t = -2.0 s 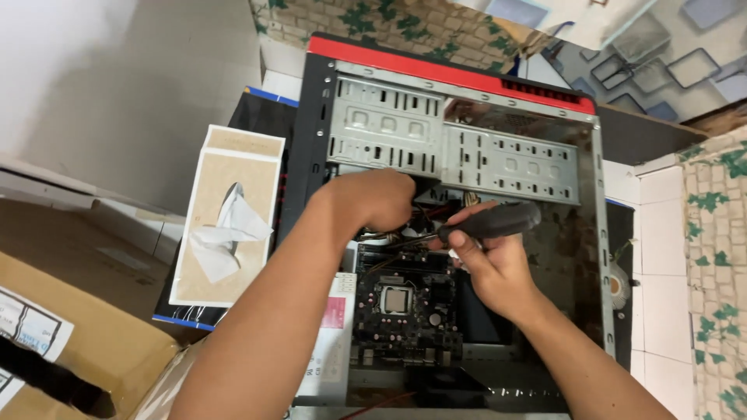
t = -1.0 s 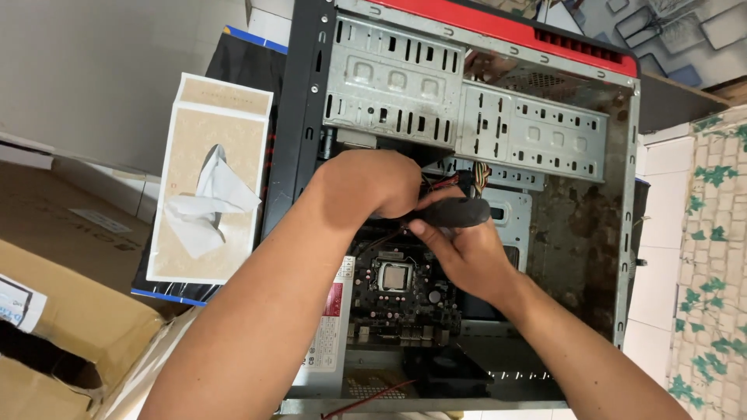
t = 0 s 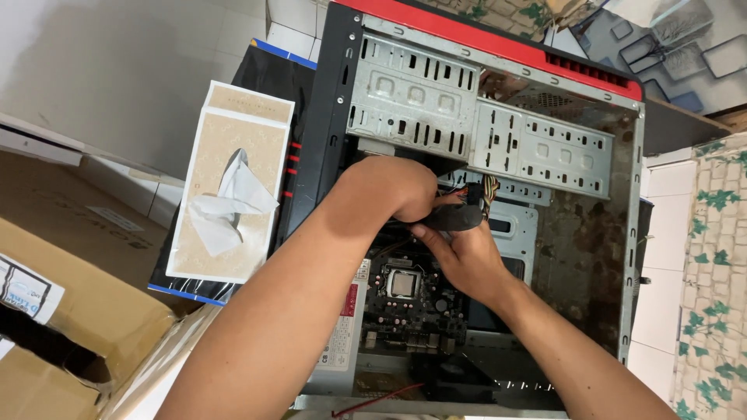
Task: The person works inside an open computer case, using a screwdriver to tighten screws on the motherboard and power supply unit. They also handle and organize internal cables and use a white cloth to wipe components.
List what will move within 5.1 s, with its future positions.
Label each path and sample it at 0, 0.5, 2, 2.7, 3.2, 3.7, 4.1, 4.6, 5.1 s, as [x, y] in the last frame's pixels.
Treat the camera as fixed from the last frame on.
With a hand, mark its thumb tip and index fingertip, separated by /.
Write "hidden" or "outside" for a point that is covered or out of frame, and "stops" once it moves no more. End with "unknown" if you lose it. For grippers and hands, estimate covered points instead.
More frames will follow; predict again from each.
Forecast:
black-handled screwdriver: [446, 218] [444, 219] [493, 211] hidden hidden hidden hidden hidden hidden
left hand: [421, 209]/[406, 218] [419, 207]/[406, 218] [500, 213]/[493, 211] [543, 184]/[517, 135] [530, 174]/[497, 128] [526, 173]/[492, 129] [521, 164]/[486, 122] [514, 168]/[483, 123] [509, 162]/[480, 121]
right hand: [422, 221]/[419, 214] [422, 223]/[417, 213] [399, 217]/[390, 187] [404, 208]/[401, 167] [405, 203]/[395, 166] [405, 206]/[399, 191] [416, 205]/[400, 187] [404, 212]/[393, 191] [406, 215]/[396, 191]

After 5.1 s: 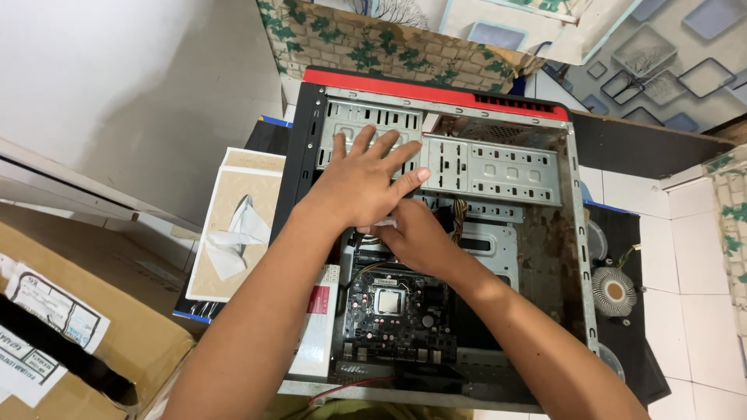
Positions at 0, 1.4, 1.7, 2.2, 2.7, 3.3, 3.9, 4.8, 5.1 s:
crumpled white cloth: [385, 222] hidden hidden [436, 236] hidden hidden [399, 232] [414, 230] [426, 221]
multicolored power cable bundle: [454, 219] [454, 219] [454, 219] [454, 219] [454, 219] [454, 219] [454, 219] [392, 230] [402, 234]
left hand: [427, 170]/[416, 148] [419, 168]/[413, 151] [415, 167]/[410, 149] [415, 173]/[411, 152] [381, 179]/[375, 190] [386, 201]/[395, 199] [389, 214]/[422, 180] [384, 213]/[366, 213] [378, 218]/[370, 195]
right hand: [365, 225]/[357, 208] [388, 249]/[376, 250] [382, 256]/[394, 260] [380, 256]/[375, 253] [388, 247]/[394, 258] [387, 248]/[384, 250] [367, 253]/[354, 222] [392, 257]/[388, 214] [409, 237]/[405, 214]

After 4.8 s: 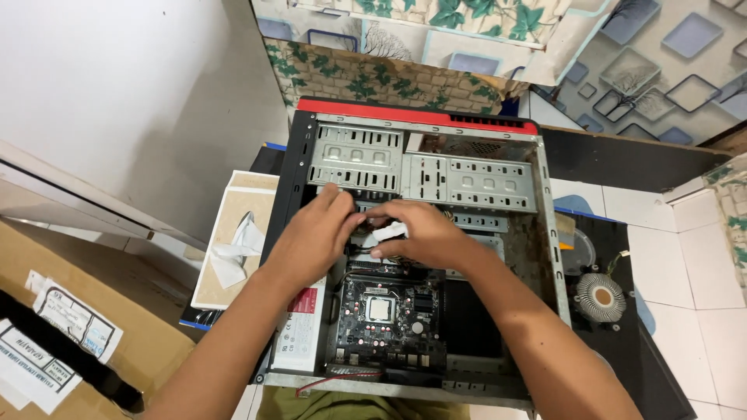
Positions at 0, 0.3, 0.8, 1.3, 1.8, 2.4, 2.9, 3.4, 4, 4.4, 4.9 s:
crumpled white cloth: [389, 232] [401, 224] [404, 222] [405, 221] [408, 218] [408, 218] [409, 218] [409, 220] hidden hidden hidden
multicolored power cable bundle: [376, 237] [385, 240] [389, 240] stops
left hand: [361, 217]/[346, 218] [356, 222]/[349, 202] [354, 229]/[349, 218] [345, 225]/[359, 212] [352, 228]/[355, 214] [349, 229]/[360, 220] [349, 229]/[364, 214] [348, 229]/[368, 211] [350, 232]/[359, 211] [354, 232]/[362, 204] [352, 229]/[365, 208]
right hand: [368, 256]/[366, 219] [385, 239]/[382, 219] [393, 234]/[388, 218] [395, 232]/[387, 218] [401, 229]/[392, 214] [401, 227]/[392, 214] [410, 224]/[395, 212] [392, 246]/[386, 208] [394, 215]/[407, 236] stops

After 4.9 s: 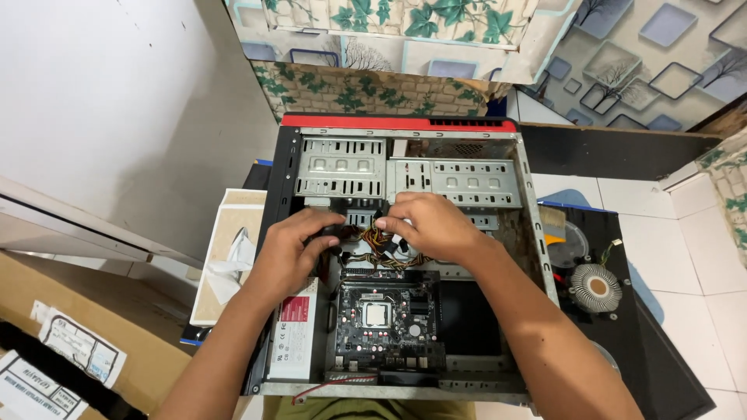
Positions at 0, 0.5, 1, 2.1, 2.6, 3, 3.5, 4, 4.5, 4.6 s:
black-handled screwdriver: [333, 232] [333, 234] [337, 232] [344, 238] [419, 180] [431, 174] [433, 167] [441, 168] stops
crumpled white cloth: hidden hidden hidden [357, 250] [424, 201] [436, 194] [436, 186] [445, 190] stops
multicolored power cable bundle: [379, 241] [381, 243] [383, 242] [409, 240] [393, 245] [386, 245] [387, 244] [389, 243] stops
left hand: [337, 235]/[348, 215] [335, 237]/[347, 219] [336, 239]/[346, 214] [341, 246]/[355, 218] [368, 264]/[365, 264] [371, 269]/[369, 259] [372, 274]/[370, 267] [369, 260]/[375, 259] [368, 256]/[374, 253] [369, 257]/[376, 251]
right hand: [378, 219]/[397, 235] [383, 216]/[383, 228] [383, 219]/[384, 228] [336, 259]/[338, 245] [396, 186]/[404, 178] [409, 176]/[416, 171] [411, 166]/[417, 162] [415, 173]/[425, 165] stops

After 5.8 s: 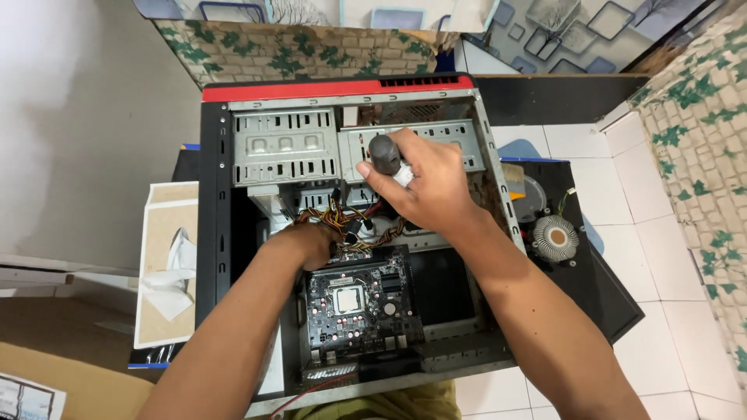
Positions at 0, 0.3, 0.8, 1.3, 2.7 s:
multicolored power cable bundle: [349, 225] [353, 226] [360, 227] [373, 226] [353, 229]
left hand: [318, 251]/[335, 242] [329, 252]/[334, 244] [370, 248]/[363, 263] [373, 249]/[364, 262] [308, 247]/[339, 238]

